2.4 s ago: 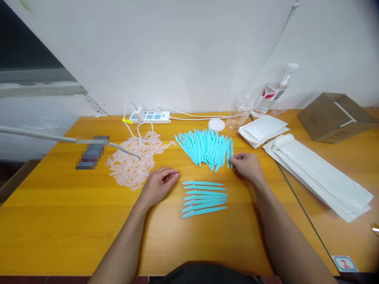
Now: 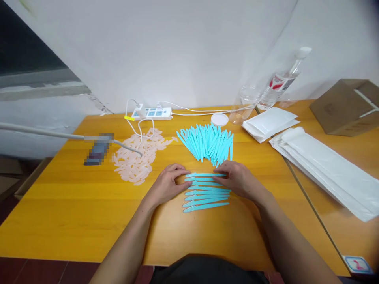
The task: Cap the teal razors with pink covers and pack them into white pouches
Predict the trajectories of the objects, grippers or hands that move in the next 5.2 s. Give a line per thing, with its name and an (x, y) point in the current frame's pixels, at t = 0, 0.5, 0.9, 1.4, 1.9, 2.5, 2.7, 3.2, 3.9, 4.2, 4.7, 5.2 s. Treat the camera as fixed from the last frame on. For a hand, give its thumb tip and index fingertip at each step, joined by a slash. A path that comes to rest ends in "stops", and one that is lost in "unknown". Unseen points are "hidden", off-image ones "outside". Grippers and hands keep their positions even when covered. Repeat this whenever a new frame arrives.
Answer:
teal razor: (232, 149) (232, 149) (232, 149) (232, 149) (230, 148) (242, 145) (247, 146) (233, 147) (203, 167) (204, 168) stops
translucent pink razor cover: hidden hidden hidden hidden (151, 167) (148, 168) (147, 170) (149, 168) (183, 168) (186, 169) (193, 170) (191, 170)
left hand: (190, 182)/(193, 174) (191, 189)/(193, 172) (190, 191)/(193, 171) (189, 197)/(192, 171) (153, 170)/(154, 168) (151, 172)/(152, 169) (145, 171)/(145, 168) (147, 171)/(148, 169) (182, 168)/(184, 168) (185, 170)/(186, 170) (191, 169)/(194, 170) (189, 177)/(192, 171)
right hand: (214, 176)/(216, 178) (213, 187)/(210, 171) (214, 179)/(213, 167) (222, 164)/(225, 163) (226, 157)/(229, 160) (244, 155)/(247, 159) (251, 157)/(253, 159) (245, 153)/(242, 148) (221, 173)/(214, 168) (221, 173)/(214, 168) (216, 172)/(213, 174) (214, 180)/(213, 171)

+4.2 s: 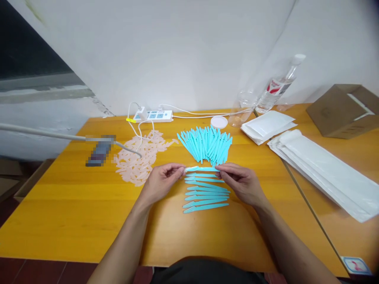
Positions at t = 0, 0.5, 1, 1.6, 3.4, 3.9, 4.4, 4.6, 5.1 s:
teal razor: (204, 169) (205, 171) (204, 172) (203, 172) (208, 183) (208, 183) (208, 183) (208, 183) hidden
white padded pouch: (329, 170) (329, 170) (329, 170) (329, 170) (329, 170) (317, 172) (315, 175) (314, 177) (256, 198)
translucent pink razor cover: (187, 170) (194, 171) (191, 171) (191, 171) (196, 181) (196, 181) (196, 181) (196, 181) hidden
left hand: (186, 170)/(187, 171) (191, 170)/(194, 171) (189, 178)/(192, 172) (190, 191)/(193, 169) (204, 202)/(202, 170) (205, 203)/(203, 171) unknown
right hand: (221, 174)/(214, 169) (216, 173)/(213, 175) (214, 181)/(213, 172) (214, 186)/(212, 172) (291, 152)/(306, 138) (285, 156)/(302, 136) unknown

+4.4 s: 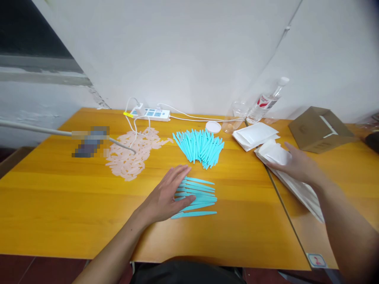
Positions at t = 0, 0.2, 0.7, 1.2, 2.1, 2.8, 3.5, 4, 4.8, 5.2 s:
teal razor: (199, 181) (199, 181) hidden hidden (189, 175) hidden hidden hidden hidden hidden
teal razor: (197, 190) (197, 190) (197, 190) (197, 190) (197, 190) (197, 190) (197, 190) (181, 177) hidden hidden
teal razor: (200, 194) (200, 194) (200, 194) (200, 194) (200, 194) (200, 194) (200, 194) (200, 194) (196, 192) (185, 182)
white padded pouch: (288, 177) (286, 177) (239, 188) (235, 180) (238, 177) (238, 179) (238, 179) (238, 179) (236, 165) (237, 179)
translucent pink razor cover: (181, 174) (181, 174) (181, 174) (181, 174) (181, 174) (181, 183) hidden hidden hidden hidden
translucent pink razor cover: (188, 178) (188, 178) hidden hidden (173, 176) hidden hidden hidden hidden hidden

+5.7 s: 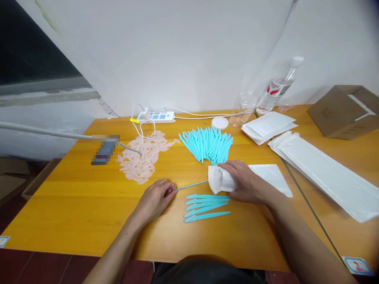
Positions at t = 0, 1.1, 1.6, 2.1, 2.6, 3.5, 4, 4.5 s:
teal razor: (207, 196) (181, 185) hidden hidden hidden hidden hidden hidden
teal razor: (207, 200) (207, 200) (207, 200) (181, 185) hidden hidden hidden hidden
teal razor: (205, 209) (205, 209) (205, 209) (205, 209) (205, 209) (205, 209) (202, 206) (206, 184)
white padded pouch: (250, 179) (249, 178) (246, 180) (248, 180) (245, 179) (243, 181) (244, 180) (241, 180)
left hand: (173, 190)/(172, 194) (164, 190)/(165, 193) (193, 197)/(194, 195) (160, 193)/(158, 197) (195, 202)/(195, 198) (209, 186)/(208, 189) (184, 209)/(182, 215) (197, 188)/(197, 193)
right hand: (230, 189)/(217, 169) (229, 190)/(215, 168) (226, 193)/(211, 171) (227, 192)/(212, 170) (225, 194)/(210, 171) (223, 195)/(208, 172) (225, 194)/(210, 170) (223, 196)/(206, 171)

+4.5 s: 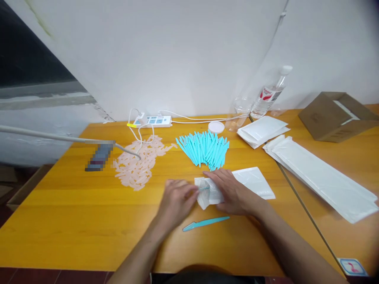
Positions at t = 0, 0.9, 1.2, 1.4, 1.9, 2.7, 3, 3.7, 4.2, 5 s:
teal razor: (206, 222) (174, 209) hidden hidden hidden hidden hidden hidden hidden hidden
white padded pouch: (237, 185) (237, 187) (237, 186) (225, 188) (226, 187) (264, 129) stops
teal razor: hidden hidden hidden hidden hidden hidden (210, 159) (194, 171) (199, 187) (202, 182)
translucent pink razor cover: hidden hidden hidden hidden hidden hidden hidden hidden (169, 163) (179, 173)
left hand: (194, 193)/(194, 199) (157, 221)/(156, 224) (202, 194)/(204, 195) (209, 207)/(192, 173) (219, 204)/(212, 164) (192, 180)/(191, 183) (201, 163)/(197, 169) (184, 174)/(184, 176) (168, 165)/(171, 164) (178, 176)/(179, 176)
right hand: (220, 201)/(203, 176) (220, 202)/(203, 177) (217, 205)/(200, 178) (219, 202)/(212, 162) (248, 193)/(241, 172) (253, 152)/(251, 141) (210, 173)/(214, 184) (201, 178)/(207, 187) (208, 188)/(213, 196) (211, 182)/(217, 192)

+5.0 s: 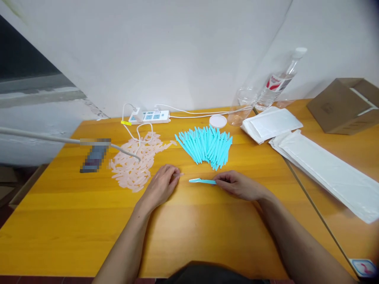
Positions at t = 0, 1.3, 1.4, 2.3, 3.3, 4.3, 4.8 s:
teal razor: hidden hidden hidden (218, 159) (212, 157) (203, 175) (204, 175)
translucent pink razor cover: (179, 173) (190, 179) (185, 178) hidden hidden hidden hidden
translucent pink razor cover: hidden hidden hidden hidden (174, 158) (181, 171) (183, 173)
left hand: (178, 176)/(180, 176) (189, 180)/(190, 181) (186, 179)/(186, 181) (205, 171)/(204, 168) (183, 159)/(184, 157) (178, 171)/(176, 171) (180, 174)/(182, 176)
right hand: (214, 183)/(221, 192) (215, 182)/(218, 192) (216, 181)/(219, 190) (217, 171)/(221, 179) (217, 165)/(213, 170) (211, 177)/(209, 183) (214, 177)/(210, 181)

